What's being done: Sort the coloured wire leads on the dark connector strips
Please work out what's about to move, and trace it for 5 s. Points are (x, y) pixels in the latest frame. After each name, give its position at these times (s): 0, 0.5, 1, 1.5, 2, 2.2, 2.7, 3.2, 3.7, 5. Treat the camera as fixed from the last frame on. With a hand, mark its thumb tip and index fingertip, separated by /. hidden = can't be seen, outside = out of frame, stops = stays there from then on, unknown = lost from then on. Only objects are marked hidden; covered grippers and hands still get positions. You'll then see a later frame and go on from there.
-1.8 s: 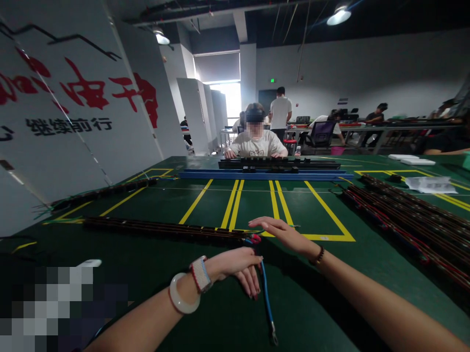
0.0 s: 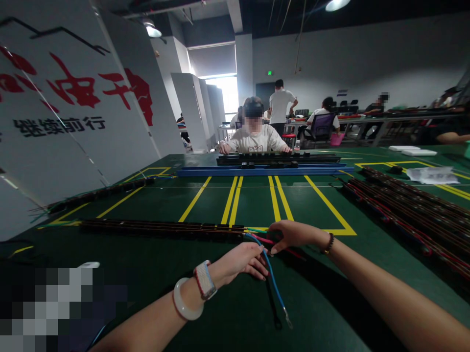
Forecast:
left hand: (264, 247)/(267, 257) (265, 243)/(273, 250) (268, 245)/(277, 249) (268, 246)/(273, 251) (273, 246)/(277, 249) (271, 246)/(275, 247) (266, 248)/(271, 255) stops
right hand: (272, 256)/(271, 239) (269, 248)/(280, 251) (273, 258)/(270, 259) (272, 257)/(270, 256) (276, 252)/(280, 259) (277, 248)/(282, 256) (275, 228)/(278, 230) (273, 225)/(272, 224) (286, 250)/(273, 240) (240, 230)/(245, 234)

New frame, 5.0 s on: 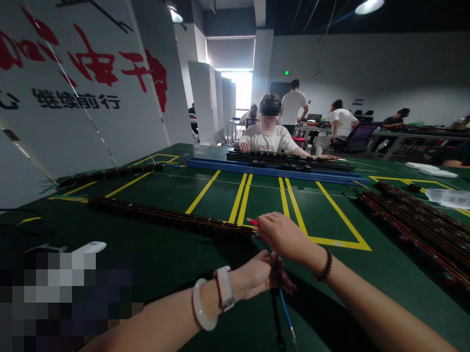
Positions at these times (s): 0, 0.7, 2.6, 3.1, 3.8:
dark connector strip with coloured wire leads: (173, 216) (172, 218) (165, 222) (166, 220) (213, 225)
right hand: (255, 230)/(259, 234) (284, 233)/(282, 231) (246, 245)/(250, 224) (265, 251)/(271, 227) (348, 261)/(343, 258)

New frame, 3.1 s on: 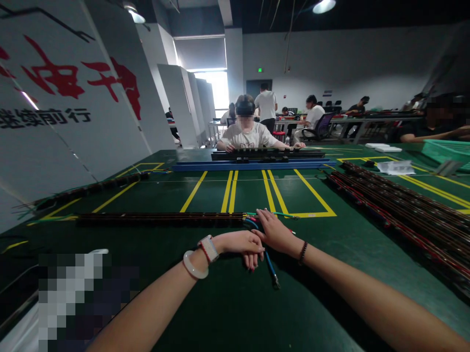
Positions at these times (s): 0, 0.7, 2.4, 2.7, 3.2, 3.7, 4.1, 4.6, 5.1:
dark connector strip with coloured wire leads: (163, 219) (207, 217) (416, 268) (400, 250) (389, 239) (420, 225) (432, 217) hidden hidden
bundle of dark connector strips with wires: (397, 205) (397, 205) (397, 205) (397, 205) (397, 205) (397, 205) (397, 205) outside outside
left hand: (268, 250)/(262, 261) (270, 253)/(264, 260) (269, 248)/(264, 255) (270, 248)/(264, 254) (268, 244)/(264, 253) (269, 243)/(264, 252) (267, 240)/(263, 250) stops
right hand: (253, 231)/(257, 212) (316, 225)/(313, 224) outside (433, 292)/(454, 273) (404, 265)/(433, 268) (459, 255)/outside outside (441, 240)/(458, 242) (410, 248)/(439, 252)

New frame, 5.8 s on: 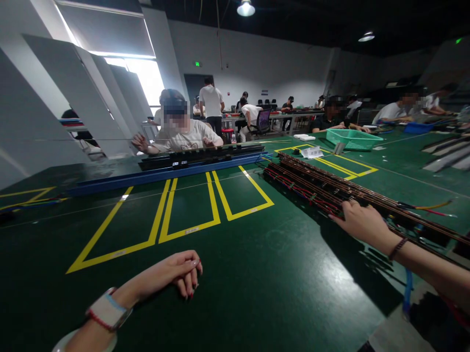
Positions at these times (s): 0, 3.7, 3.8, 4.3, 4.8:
bundle of dark connector strips with wires: (338, 199) (335, 180) (333, 186) (347, 193) (336, 201)
left hand: (199, 259)/(200, 271) (317, 209)/(327, 179) (321, 216)/(326, 182) (330, 231)/(327, 193) (330, 230)/(326, 192)

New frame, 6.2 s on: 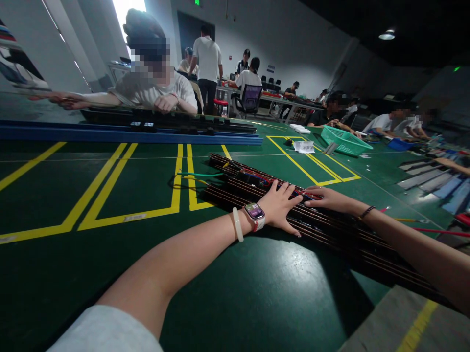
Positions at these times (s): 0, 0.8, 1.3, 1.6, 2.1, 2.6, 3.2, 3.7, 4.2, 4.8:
bundle of dark connector strips with wires: (307, 213) (298, 210) (295, 210) (275, 206) (197, 194) (131, 184) (132, 183) (142, 169) (136, 163) (125, 158)
left hand: (300, 239)/(301, 197) (288, 235)/(288, 193) (284, 234)/(282, 193) (264, 231)/(265, 190) (173, 217)/(174, 178) (72, 211)/(69, 172) (77, 208)/(72, 169) (89, 191)/(82, 157) (94, 184)/(85, 152) (95, 180)/(89, 148)
right hand: (304, 204)/(298, 194) (293, 198)/(288, 193) (289, 197)/(287, 196) (270, 193)/(269, 191) (182, 179)/(190, 177) (78, 171)/(102, 168) (84, 170)/(108, 166) (92, 158)/(114, 156) (96, 151)/(125, 148) (96, 151)/(129, 140)

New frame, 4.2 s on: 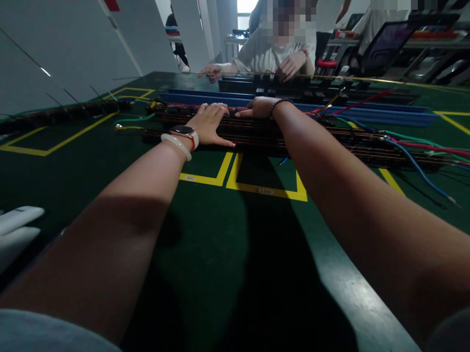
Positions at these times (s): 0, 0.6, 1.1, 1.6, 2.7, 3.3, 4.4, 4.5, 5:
bundle of dark connector strips with wires: (257, 131) (249, 125) (251, 125) (260, 127) stops
left hand: (233, 146)/(229, 114) (234, 143)/(232, 111) (234, 142)/(231, 108) (217, 134)/(221, 112) outside outside/(190, 313) (295, 163)/(292, 144) (295, 161)/(291, 144) (302, 155)/(288, 145)
right hand: (236, 114)/(250, 114) (236, 114)/(254, 106) (236, 114)/(253, 106) unknown

